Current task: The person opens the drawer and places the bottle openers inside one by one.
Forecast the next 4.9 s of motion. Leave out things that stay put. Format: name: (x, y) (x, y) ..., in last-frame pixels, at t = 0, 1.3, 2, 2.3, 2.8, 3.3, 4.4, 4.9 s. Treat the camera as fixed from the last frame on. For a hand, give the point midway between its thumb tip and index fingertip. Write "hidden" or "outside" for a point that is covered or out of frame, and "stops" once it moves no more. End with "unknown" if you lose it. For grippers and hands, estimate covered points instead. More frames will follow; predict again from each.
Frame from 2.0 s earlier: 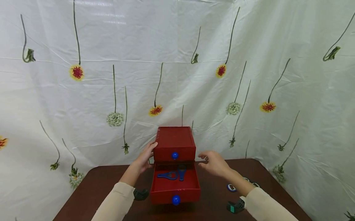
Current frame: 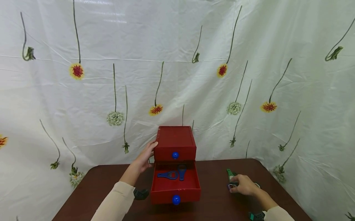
blue bottle opener: (234, 187) (226, 178) (218, 168) (213, 165) (204, 166) (189, 169) hidden (167, 185)
right hand: (222, 186) (216, 179) (208, 170) (203, 167) (193, 168) (180, 171) (155, 172) (158, 170)

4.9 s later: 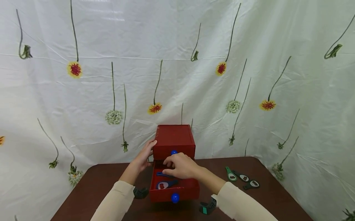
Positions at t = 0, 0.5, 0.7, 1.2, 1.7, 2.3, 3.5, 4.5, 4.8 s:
red middle drawer with blue knob: (175, 185) (175, 185) (175, 185) (175, 185) (175, 184) (174, 181) (174, 173) (174, 169) (174, 168)
right hand: (157, 169) (166, 173) (169, 179) (169, 203) (168, 202) (167, 197) (167, 183) (167, 176) (167, 174)

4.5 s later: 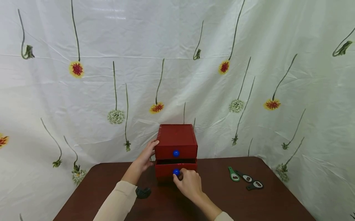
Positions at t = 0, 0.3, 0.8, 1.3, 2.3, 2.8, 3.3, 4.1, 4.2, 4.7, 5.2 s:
red bottom drawer with blue knob: (171, 180) (171, 180) (171, 180) (171, 180) (176, 178) (176, 178) (176, 179) (176, 183) (176, 183) (176, 185) (176, 186)
right hand: (169, 176) (169, 174) (169, 170) (169, 171) (169, 182) (169, 183) (169, 186) (169, 191) (169, 192) (169, 195) (169, 198)

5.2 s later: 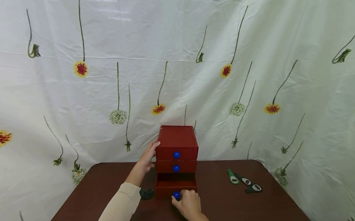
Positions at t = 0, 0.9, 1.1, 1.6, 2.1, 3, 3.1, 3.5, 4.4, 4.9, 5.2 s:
red bottom drawer with blue knob: (176, 187) (176, 191) (176, 192) (176, 195) stops
right hand: (169, 199) (170, 207) (169, 211) (170, 216) (170, 220) (178, 194) (181, 190) (194, 177) (218, 172) (232, 179) (237, 181)

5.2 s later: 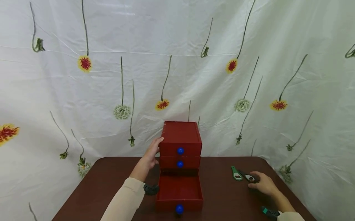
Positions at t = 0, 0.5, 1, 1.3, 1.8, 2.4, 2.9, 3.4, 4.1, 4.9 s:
black bottle opener: (258, 186) (258, 185) (257, 187) (256, 187) (253, 181) (236, 174) (218, 171) (208, 171) (197, 174) (176, 180)
right hand: (241, 178) (244, 182) (247, 186) (247, 187) (244, 180) (227, 175) (210, 171) (200, 172) (189, 174) (169, 182)

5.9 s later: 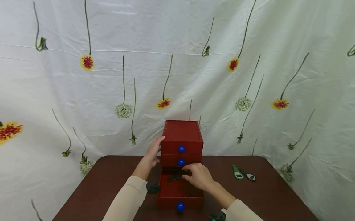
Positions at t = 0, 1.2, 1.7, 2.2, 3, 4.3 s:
black bottle opener: (248, 176) (248, 176) (248, 176) (248, 176) (247, 175) (246, 169)
right hand: (175, 173) (206, 164) (222, 162) (236, 165) (240, 172) (240, 170)

